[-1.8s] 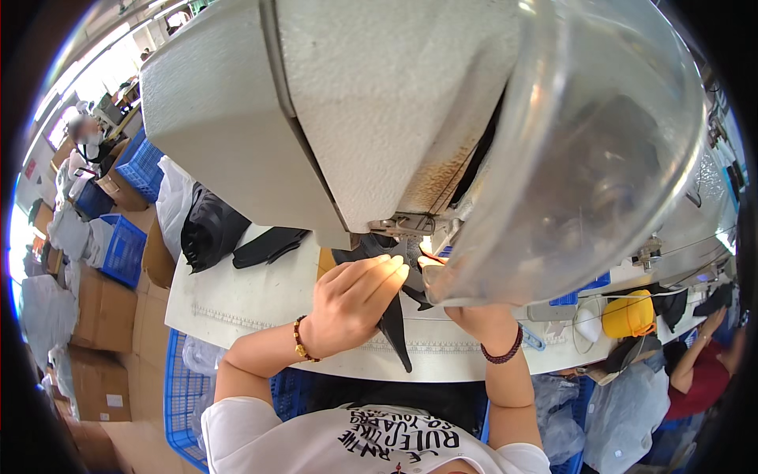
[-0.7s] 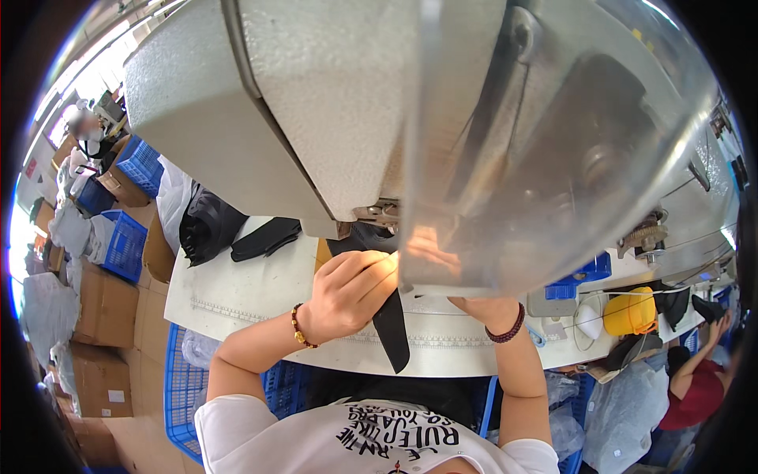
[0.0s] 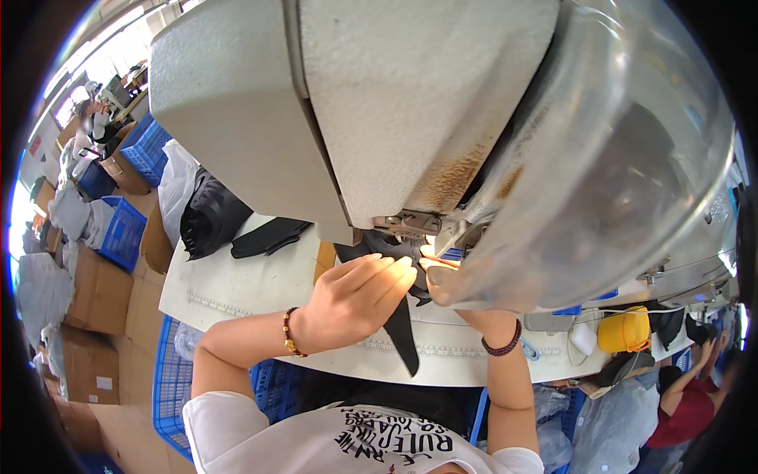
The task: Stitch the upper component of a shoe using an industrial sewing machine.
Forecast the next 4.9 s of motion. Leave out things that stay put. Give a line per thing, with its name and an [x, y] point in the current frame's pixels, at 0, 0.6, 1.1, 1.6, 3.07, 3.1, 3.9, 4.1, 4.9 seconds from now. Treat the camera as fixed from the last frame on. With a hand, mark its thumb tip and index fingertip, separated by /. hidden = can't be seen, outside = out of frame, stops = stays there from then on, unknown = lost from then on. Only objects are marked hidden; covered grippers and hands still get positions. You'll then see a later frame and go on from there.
black shoe upper: [393, 261] [397, 269] [394, 266] [393, 267] [408, 274] [407, 274] [401, 270] [400, 273] [375, 275]
left hand: [384, 294]/[404, 275] [370, 274]/[393, 259] [373, 264]/[391, 255] [345, 313]/[381, 268] [382, 295]/[397, 267] [383, 295]/[398, 267] [371, 259]/[384, 247] [375, 258]/[385, 247] [311, 239]/[328, 226]
right hand: [437, 288]/[438, 271] [424, 288]/[422, 282] [430, 288]/[424, 265] [411, 298]/[410, 287] [436, 283]/[431, 276] [436, 284]/[431, 277] [422, 273]/[419, 257] [426, 275]/[423, 257] [410, 298]/[413, 267]

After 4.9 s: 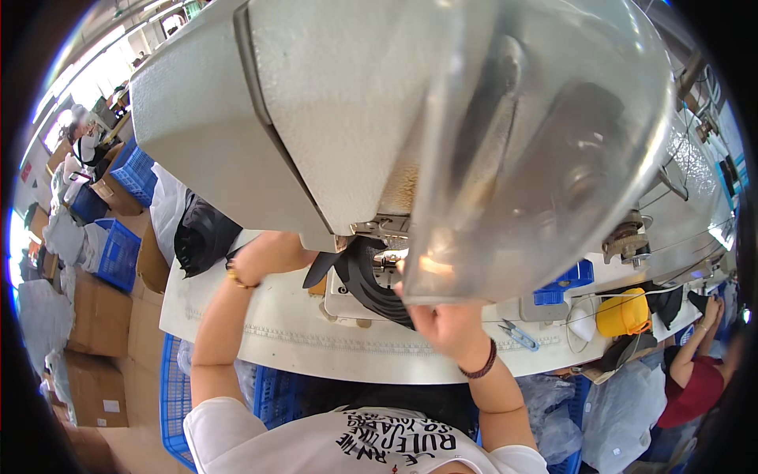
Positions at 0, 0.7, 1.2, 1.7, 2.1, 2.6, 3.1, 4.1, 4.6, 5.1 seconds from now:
black shoe upper: [370, 278] [395, 290] [403, 292] [404, 292] [406, 293] [401, 285] [394, 282] [399, 281] [366, 266] [361, 264]
left hand: [304, 248]/[320, 234] [369, 291]/[390, 267] [382, 289]/[396, 262] [381, 283]/[394, 255] [385, 286]/[396, 260] [369, 293]/[384, 267] [375, 318]/[385, 265] [411, 306]/[393, 267] [379, 307]/[395, 281] [376, 309]/[379, 302]
right hand: [405, 299]/[405, 269] [422, 287]/[416, 268] [428, 280]/[431, 271] [428, 282]/[437, 267] [427, 281]/[429, 264] [420, 285]/[431, 262] [432, 291]/[415, 264] [436, 277]/[435, 262] [438, 284]/[426, 260] [433, 290]/[432, 266]

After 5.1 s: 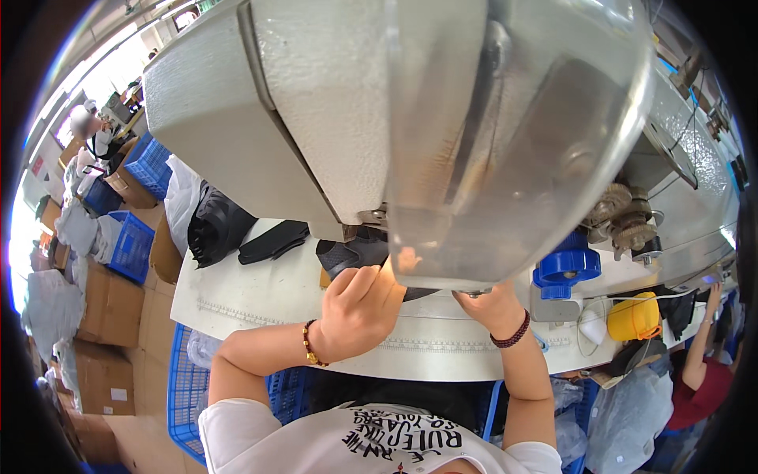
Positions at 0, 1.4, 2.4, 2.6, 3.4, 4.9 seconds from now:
black shoe upper: [370, 258] [415, 269] [419, 275] [420, 281] [412, 293] [415, 296]
left hand: [383, 303]/[386, 296] [390, 284]/[402, 254] [391, 278]/[407, 262] [376, 275]/[399, 260] [378, 284]/[398, 261] [367, 287]/[381, 278]
right hand: [441, 286]/[440, 261] [457, 285]/[449, 271] [453, 275]/[451, 265] [449, 281]/[448, 281] [430, 298]/[437, 279] [441, 308]/[447, 283]

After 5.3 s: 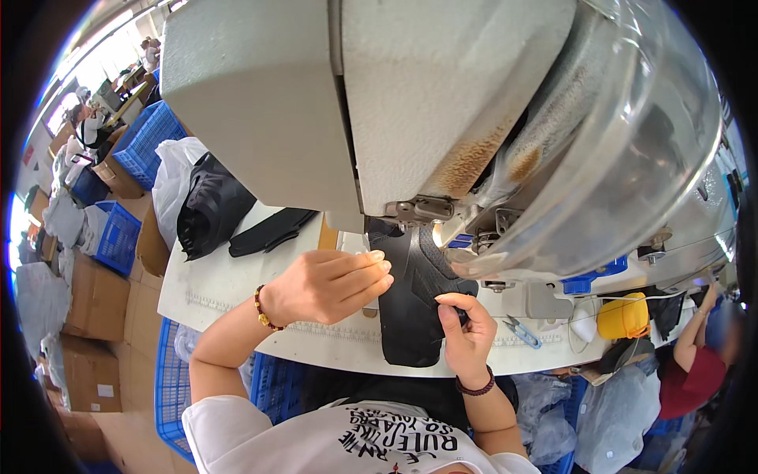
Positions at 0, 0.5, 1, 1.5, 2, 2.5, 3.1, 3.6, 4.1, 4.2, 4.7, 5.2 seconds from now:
black shoe upper: [417, 296] [420, 296] [427, 290] [413, 248] [411, 243] [412, 241] [536, 283] [418, 291] [343, 291] [328, 285] [283, 310] [225, 195]
left hand: [370, 282]/[382, 276] [372, 270]/[385, 261] [372, 256]/[387, 245] [370, 255]/[385, 244] [377, 268]/[394, 243] [388, 259]/[396, 243] [447, 358]/[466, 317] [346, 300]/[393, 273] [315, 327]/[334, 282] [315, 326]/[317, 280] [190, 366]/[237, 329] [173, 224]/[186, 221]
right hand: [440, 308]/[438, 299] [448, 286]/[447, 273] [448, 275]/[451, 260] [421, 298]/[424, 282] [448, 270]/[444, 250] [440, 271]/[439, 261] [568, 281]/[566, 265] [478, 335]/[488, 323] [403, 312]/[400, 312] [393, 303]/[388, 297] [353, 288]/[340, 257] [280, 295]/[278, 248]

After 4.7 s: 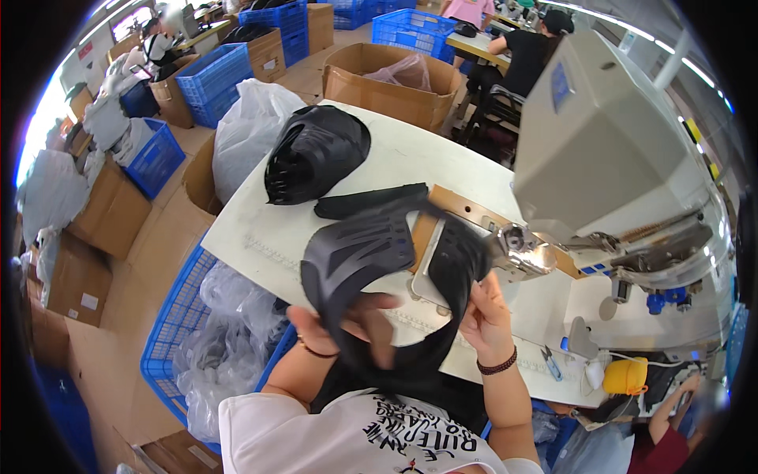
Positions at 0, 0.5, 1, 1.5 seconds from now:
black shoe upper: [391, 284] [320, 152] [355, 150] [355, 150]
left hand: [279, 314]/[373, 290] [257, 159]/[271, 161] [327, 159]/[320, 147] [407, 181]/[409, 173]
right hand: [477, 284]/[467, 254] [385, 269]/[392, 225] [506, 355]/[506, 338] [510, 434]/[514, 431]

